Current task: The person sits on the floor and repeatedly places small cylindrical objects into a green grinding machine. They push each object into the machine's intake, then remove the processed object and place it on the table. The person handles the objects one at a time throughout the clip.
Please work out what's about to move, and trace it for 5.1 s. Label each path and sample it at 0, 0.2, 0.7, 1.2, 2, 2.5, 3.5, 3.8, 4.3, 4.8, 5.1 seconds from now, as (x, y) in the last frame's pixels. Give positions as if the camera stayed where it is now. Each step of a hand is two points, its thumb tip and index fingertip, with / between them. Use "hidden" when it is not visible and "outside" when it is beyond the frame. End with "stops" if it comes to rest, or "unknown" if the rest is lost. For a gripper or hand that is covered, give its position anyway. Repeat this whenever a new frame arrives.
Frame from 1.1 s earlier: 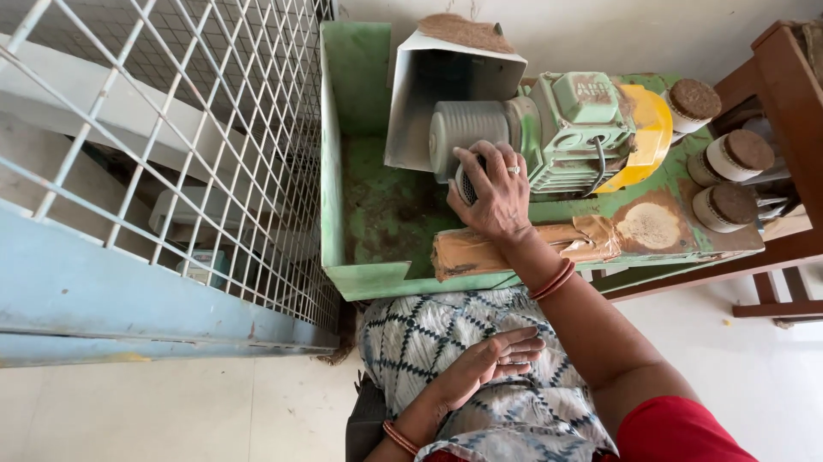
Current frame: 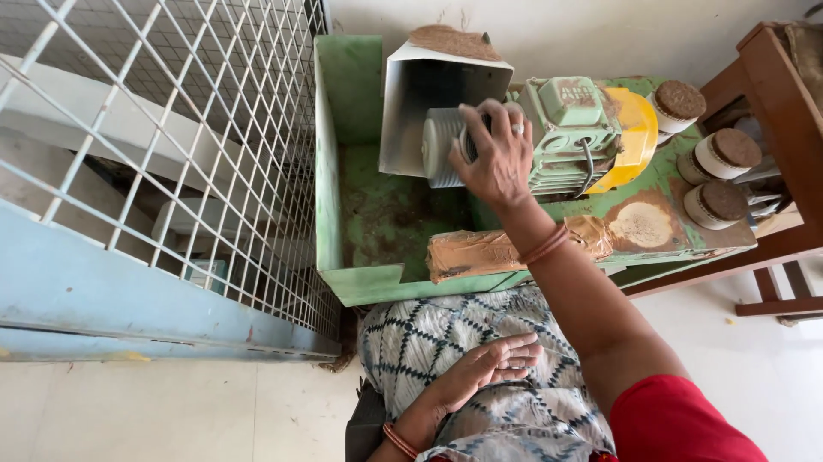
round ribbed gray cylinder: (480, 139) (464, 184) (459, 165) (461, 114) (451, 163) (461, 134) (462, 141) (481, 125) (455, 102) (457, 123) (476, 145)
left hand: (495, 345)/(532, 338) (498, 348)/(535, 342) (498, 347)/(534, 341) (498, 349)/(533, 343) (500, 352)/(534, 346) (502, 355)/(537, 348) (503, 357)/(538, 349) (503, 358)/(536, 352) (505, 362)/(535, 353) (511, 364)/(540, 356) (512, 366)/(541, 358)
right hand: (454, 145)/(461, 110) (442, 184)/(443, 151) (437, 173)/(436, 138) (434, 123)/(439, 87) (429, 168)/(430, 133) (438, 141)/(443, 106) (436, 149)/(439, 114) (455, 129)/(463, 91) (428, 108)/(437, 70) (430, 132)/(437, 94) (455, 147)/(460, 110)

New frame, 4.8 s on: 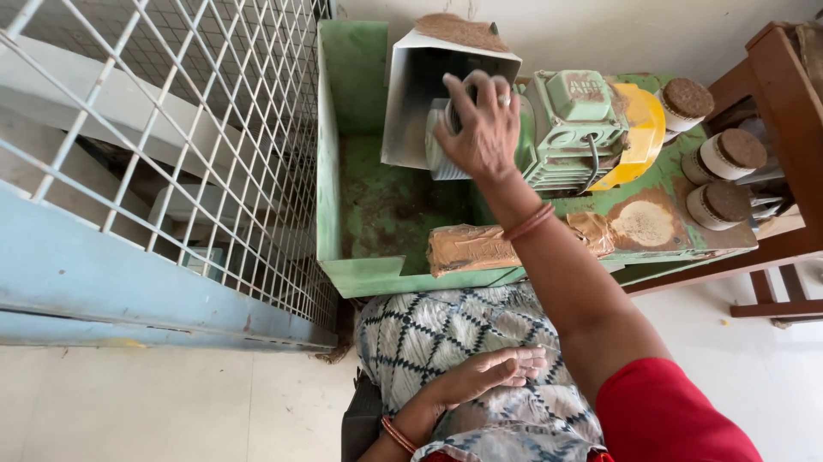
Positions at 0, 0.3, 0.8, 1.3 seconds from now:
round ribbed gray cylinder: (467, 115) (485, 139) (462, 114) (469, 105)
right hand: (439, 123)/(447, 85) (463, 140)/(470, 102) (438, 124)/(443, 86) (441, 117)/(449, 78)

